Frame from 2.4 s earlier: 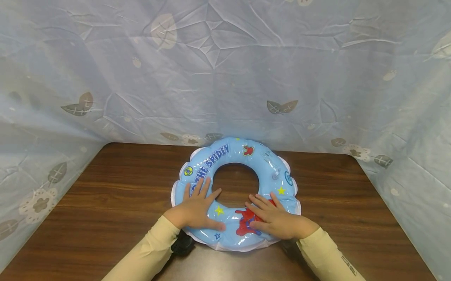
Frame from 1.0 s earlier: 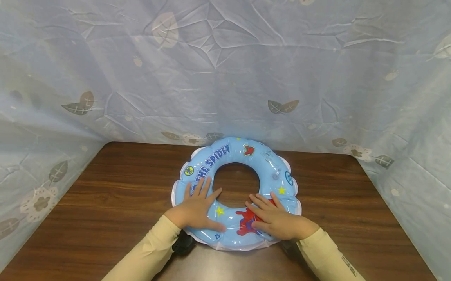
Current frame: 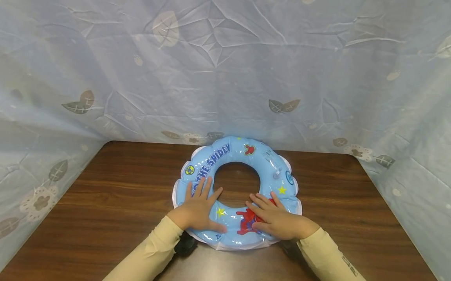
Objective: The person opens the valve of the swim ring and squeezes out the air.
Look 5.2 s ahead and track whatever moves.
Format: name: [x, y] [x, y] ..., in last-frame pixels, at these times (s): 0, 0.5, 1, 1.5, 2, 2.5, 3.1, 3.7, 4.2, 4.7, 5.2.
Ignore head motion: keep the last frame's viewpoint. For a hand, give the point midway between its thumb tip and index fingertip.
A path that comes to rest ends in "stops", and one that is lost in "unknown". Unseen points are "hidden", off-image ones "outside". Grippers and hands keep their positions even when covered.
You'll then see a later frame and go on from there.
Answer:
left hand: [223, 207] [223, 205] [223, 204] [223, 205] [230, 210] [234, 219] [231, 224] [222, 216] [220, 208] [219, 204] unknown

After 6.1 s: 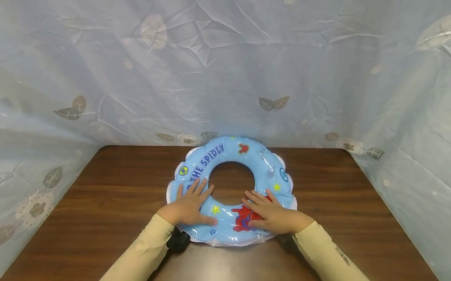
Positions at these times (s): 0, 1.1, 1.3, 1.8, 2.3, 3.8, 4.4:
right hand: [245, 211] [238, 225] [240, 227] [242, 226] [249, 216] [256, 204] [240, 216]

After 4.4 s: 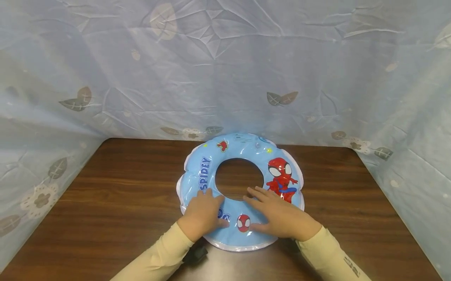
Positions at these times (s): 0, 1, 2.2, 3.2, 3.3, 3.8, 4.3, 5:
left hand: [225, 211] [217, 185] [218, 191] unknown
right hand: [246, 213] [249, 217] [250, 217] [262, 196] stops

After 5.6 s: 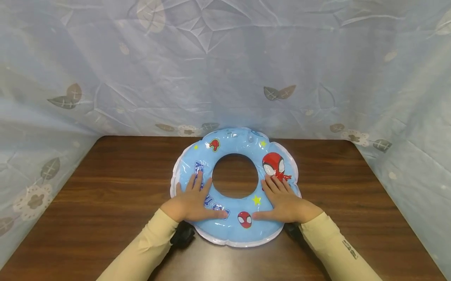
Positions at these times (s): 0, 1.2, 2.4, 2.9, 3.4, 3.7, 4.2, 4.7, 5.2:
blue Spider-Man swim ring: [235, 185] [236, 183] [236, 183] [236, 183] [236, 183] [236, 183] [231, 185] [225, 182] [224, 183]
right hand: [257, 196] [256, 197] [256, 197] [255, 197] [255, 197] [255, 196] [255, 198] [247, 209] [245, 215]

